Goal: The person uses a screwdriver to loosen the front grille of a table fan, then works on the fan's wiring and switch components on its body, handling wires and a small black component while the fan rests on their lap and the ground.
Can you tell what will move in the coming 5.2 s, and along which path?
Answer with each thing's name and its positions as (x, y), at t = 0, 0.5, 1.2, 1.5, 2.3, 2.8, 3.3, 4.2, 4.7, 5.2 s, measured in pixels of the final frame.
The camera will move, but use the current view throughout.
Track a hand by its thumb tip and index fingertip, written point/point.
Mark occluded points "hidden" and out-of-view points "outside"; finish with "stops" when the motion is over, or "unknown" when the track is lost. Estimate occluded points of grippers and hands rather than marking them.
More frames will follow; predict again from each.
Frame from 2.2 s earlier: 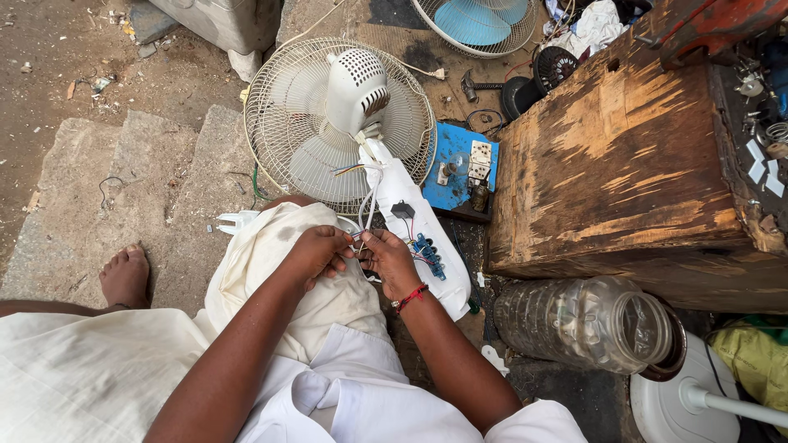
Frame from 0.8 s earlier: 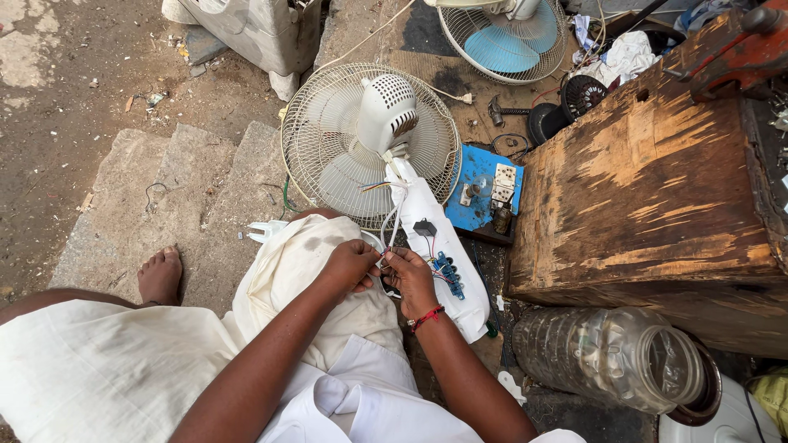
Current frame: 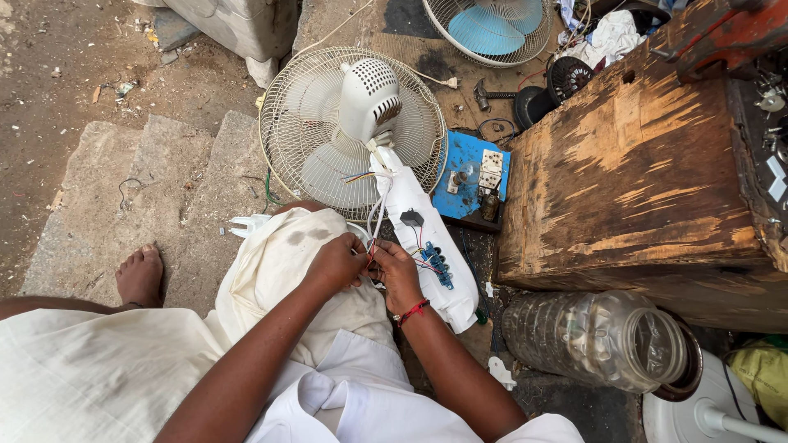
white power cord with thin wire ends: (369, 252) (370, 251) (371, 253) (371, 254) (374, 251) (386, 259) (403, 262) stops
left hand: (365, 257)/(361, 258) (366, 251)/(364, 258) (369, 250)/(370, 257) (364, 247)/(368, 250) (371, 248)/(365, 254) (390, 246)/(387, 254) (359, 245)/(356, 247) (316, 211)/(311, 198) (326, 179)/(327, 172) (346, 185)/(348, 175)
right hand: (374, 245)/(370, 244) (380, 244)/(372, 244) (380, 244)/(374, 248) (382, 244)/(375, 245) (380, 256)/(379, 254) (392, 272)/(384, 265) (512, 286)/(509, 275) (466, 296)/(476, 286) (446, 274)/(457, 271) (447, 268)/(454, 272)

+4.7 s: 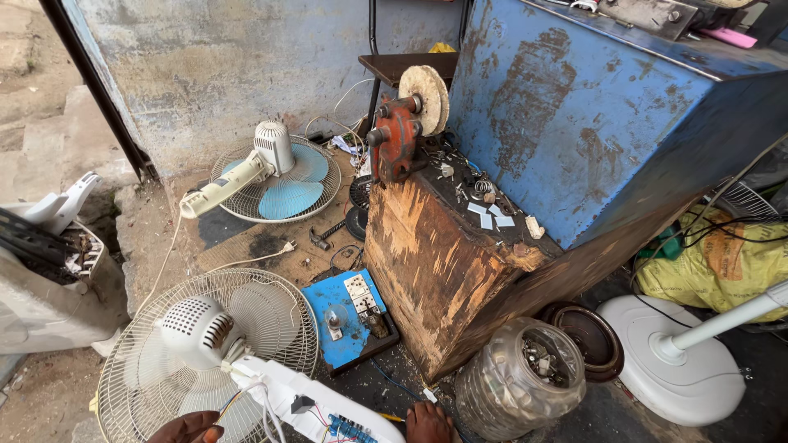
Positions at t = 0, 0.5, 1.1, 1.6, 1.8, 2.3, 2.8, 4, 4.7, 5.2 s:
small black capacitor: (303, 404) (303, 404) (303, 404) (303, 404) (303, 404) (304, 398) (309, 400) (316, 395) (312, 395) (308, 397)
left hand: (223, 412)/(225, 399) (243, 405)/(243, 390) outside outside/(308, 429) (309, 442)/(320, 424) (318, 434)/(326, 420) (323, 437)/(329, 422) (346, 422)/(349, 411) (343, 423)/(343, 410) (346, 418)/(344, 408)
right hand: (400, 403)/(408, 390) (398, 395)/(407, 392) (410, 397)/(422, 391) (403, 419)/(418, 395) (410, 410)/(419, 400) (408, 411)/(417, 401) (409, 414)/(416, 402) (408, 417)/(420, 394) (403, 422)/(416, 399) (401, 423)/(415, 400)

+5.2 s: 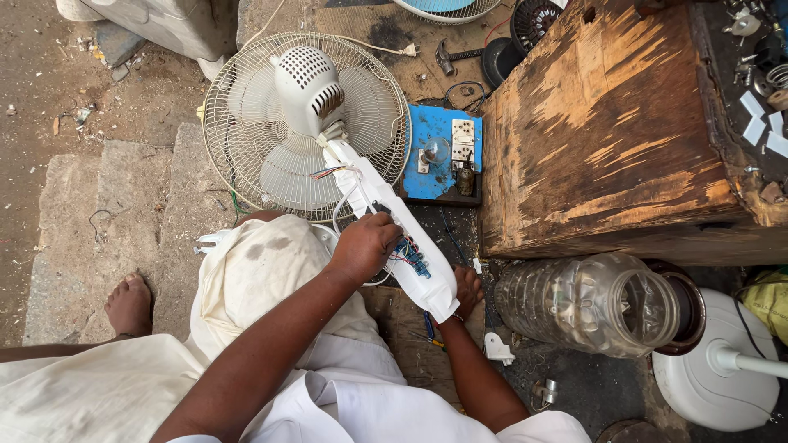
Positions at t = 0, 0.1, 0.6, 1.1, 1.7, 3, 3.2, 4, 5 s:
left hand: (397, 242)/(399, 234) (400, 241)/(399, 234) (396, 236)/(395, 230) (386, 250)/(397, 237) (384, 256)/(389, 249) (397, 250)/(394, 246) (397, 250)/(398, 244) (382, 246)/(381, 241) (357, 272)/(366, 235)

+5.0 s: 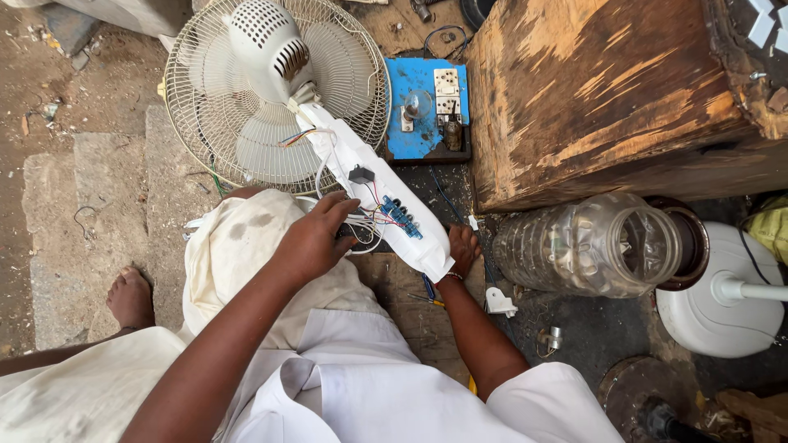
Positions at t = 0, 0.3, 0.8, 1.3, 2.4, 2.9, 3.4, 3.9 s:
left hand: (350, 242)/(356, 203) (199, 282)/(188, 241) unknown
right hand: (425, 232)/(447, 218) (448, 218)/(459, 207) (424, 303)/(434, 277) (446, 275)/(450, 265) (405, 260)/(423, 240) (397, 252)/(416, 234) (394, 274)/(413, 257) (395, 279)/(417, 260)

